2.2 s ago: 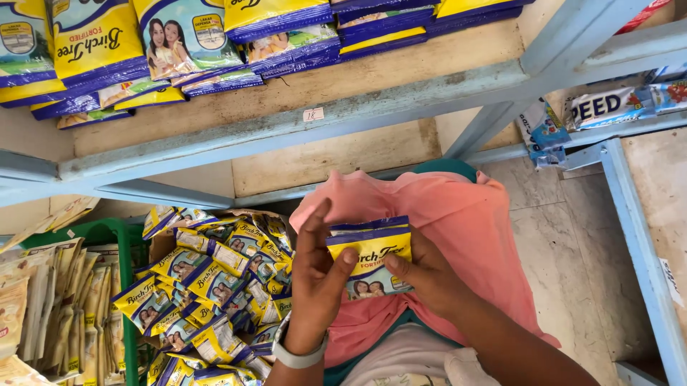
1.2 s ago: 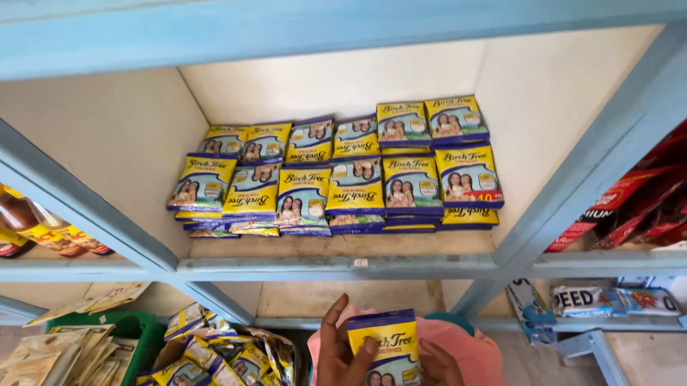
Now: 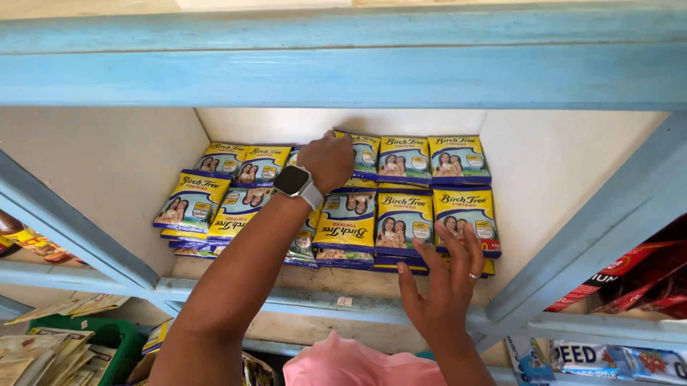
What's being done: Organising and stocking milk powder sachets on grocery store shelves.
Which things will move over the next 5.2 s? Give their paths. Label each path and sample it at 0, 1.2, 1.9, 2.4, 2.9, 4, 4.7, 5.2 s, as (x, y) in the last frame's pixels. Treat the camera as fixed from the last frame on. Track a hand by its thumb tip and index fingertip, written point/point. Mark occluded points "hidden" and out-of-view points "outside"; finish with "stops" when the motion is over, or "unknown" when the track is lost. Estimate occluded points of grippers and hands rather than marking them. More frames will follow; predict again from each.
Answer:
yellow Birch Tree milk sachet pack: hidden hidden hidden hidden hidden outside outside (314, 382)
left hand: (351, 157)/(344, 152) (395, 167)/(372, 135) (400, 171)/(372, 137) (400, 174)/(372, 137) (398, 263)/(397, 215) outside outside outside/(296, 384)
right hand: (404, 264)/(419, 243) (394, 266)/(402, 241) (397, 267)/(405, 246) (399, 267)/(407, 244) (396, 268)/(410, 246) outside outside outside

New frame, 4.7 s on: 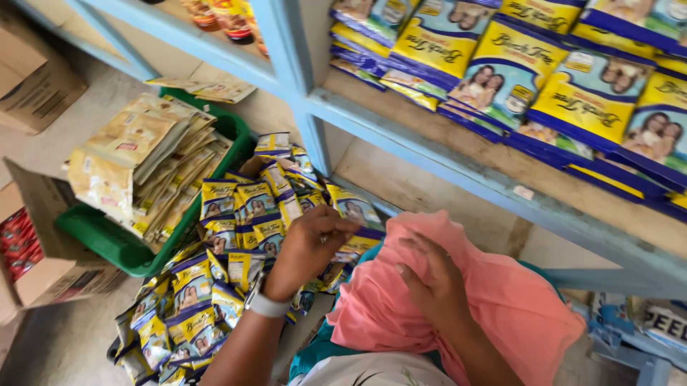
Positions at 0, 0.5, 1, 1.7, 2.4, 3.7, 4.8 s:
yellow Birch Tree milk sachet pack: (355, 214) (474, 248) (485, 254) (512, 290) (496, 268) (500, 232) outside
left hand: (346, 234)/(354, 225) (451, 264)/(464, 247) (456, 270)/(467, 256) (502, 316)/(489, 225) (476, 300)/(497, 252) (467, 269)/(484, 212) outside
right hand: (400, 268)/(408, 242) (481, 286)/(496, 269) (501, 281)/(508, 274) (535, 275)/(541, 274) (498, 300)/(524, 267) (504, 275)/(519, 275) (562, 145)/(580, 153)

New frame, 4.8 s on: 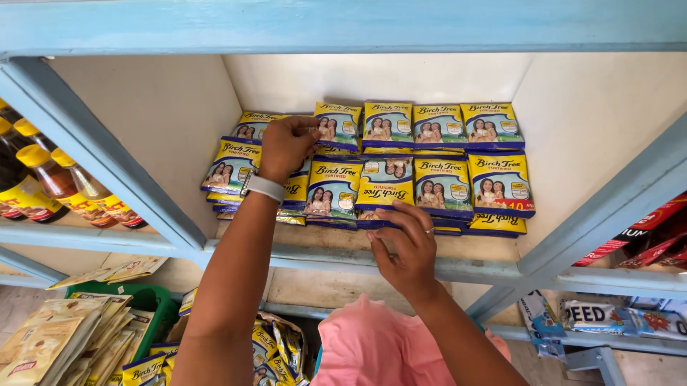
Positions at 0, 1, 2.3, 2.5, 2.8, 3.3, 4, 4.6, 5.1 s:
yellow Birch Tree milk sachet pack: hidden hidden hidden hidden hidden outside (264, 372) (344, 351) (360, 358)
left hand: (318, 134)/(316, 122) (381, 121)/(376, 100) (413, 131)/(404, 105) (415, 133)/(407, 103) (407, 262)/(408, 248) outside/(263, 385) (255, 368)/(249, 352) (334, 355)/(329, 332) (349, 353)/(346, 343)
right hand: (371, 233)/(379, 235) (376, 234)/(383, 231) (379, 234)/(382, 232) (378, 234)/(380, 231) (379, 247)/(387, 232) outside/(314, 384) (328, 384)/(323, 373) (363, 354)/(362, 342) (377, 353)/(375, 346)

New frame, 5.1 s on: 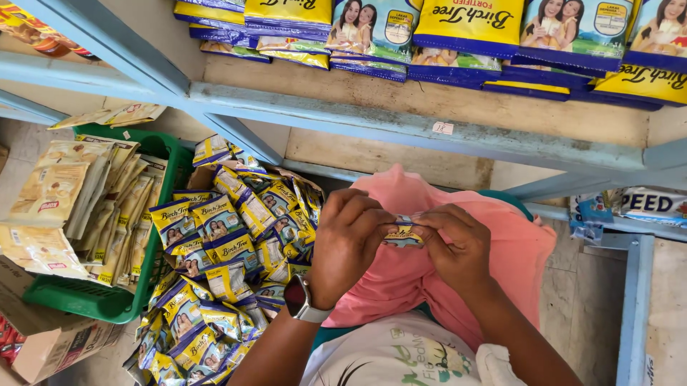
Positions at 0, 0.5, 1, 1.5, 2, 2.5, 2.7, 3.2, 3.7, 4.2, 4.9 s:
yellow Birch Tree milk sachet pack: (401, 232) (404, 250) (400, 262) (405, 239) (424, 254) (416, 262) (429, 256) (420, 135) outside outside outside
left hand: (391, 228)/(388, 217) (397, 237)/(394, 230) (397, 242)/(368, 231) (392, 252)/(377, 216) (396, 259)/(375, 257) (407, 288)/(398, 243) (410, 276)/(417, 265) (405, 188)/(391, 159) outside outside outside
right hand: (418, 226)/(418, 220) (410, 235)/(409, 229) (415, 238)/(417, 235) (446, 216)/(444, 208) (459, 219)/(462, 228) (438, 239)/(441, 236) (446, 240)/(452, 232) (444, 191)/(495, 135) (432, 101)/(441, 83) (428, 100)/(421, 89) (423, 107)/(420, 93)

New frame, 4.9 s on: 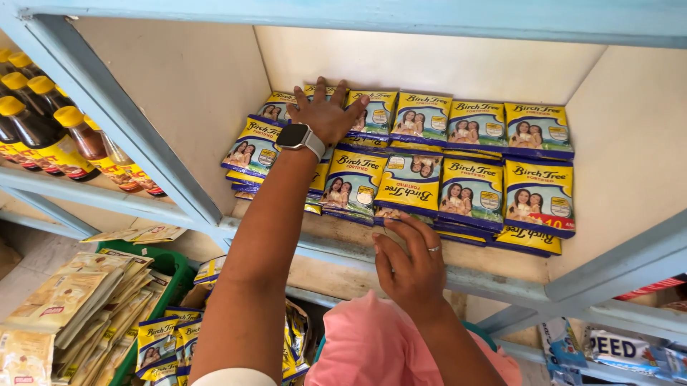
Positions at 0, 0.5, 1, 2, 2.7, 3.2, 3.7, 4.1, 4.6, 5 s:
yellow Birch Tree milk sachet pack: hidden hidden hidden (282, 337) (353, 355) (355, 349) (361, 354) (363, 350) (367, 313) (392, 283)
left hand: (369, 101)/(342, 81) (355, 186)/(353, 146) (329, 364)/(329, 344) (280, 330)/(275, 326) (340, 340)/(334, 334) (356, 350)/(347, 323) (362, 350)/(358, 341) (373, 363)/(361, 321) (356, 343)/(339, 296) (356, 352)/(350, 328)
right hand: (381, 243)/(377, 234) (381, 249)/(378, 240) (336, 309)/(333, 302) (315, 364)/(303, 342) (376, 346)/(374, 335) (375, 350)/(376, 337) (380, 351)/(382, 341) (393, 346)/(396, 341) (383, 352)/(417, 303) (400, 323)/(428, 307)

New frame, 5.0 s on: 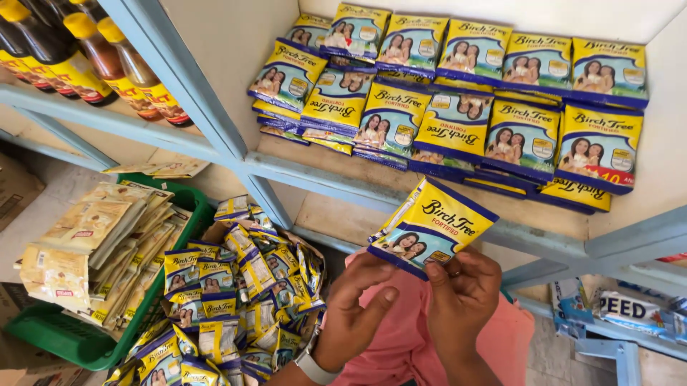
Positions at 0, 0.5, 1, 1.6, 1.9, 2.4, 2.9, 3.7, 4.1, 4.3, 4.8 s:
yellow Birch Tree milk sachet pack: (432, 228) (358, 92) (293, 26) (301, 26) (305, 20) (312, 13) (318, 15) stops
left hand: (391, 292)/(387, 269) (335, 157)/(335, 149) (301, 69)/(294, 48) (298, 54)/(304, 44) (301, 44)/(306, 33) (348, 15)/outside (397, 24)/outside (512, 51)/(515, 22) (487, 43)/(482, 6) (398, 24)/outside (332, 67)/(302, 33)
right hand: (433, 267)/(466, 254) (393, 206)/(412, 176) (388, 191)/(387, 187) (387, 194)/(384, 189) (386, 193)/(382, 189) (386, 195)/(382, 191) (384, 200)/(383, 193) stops

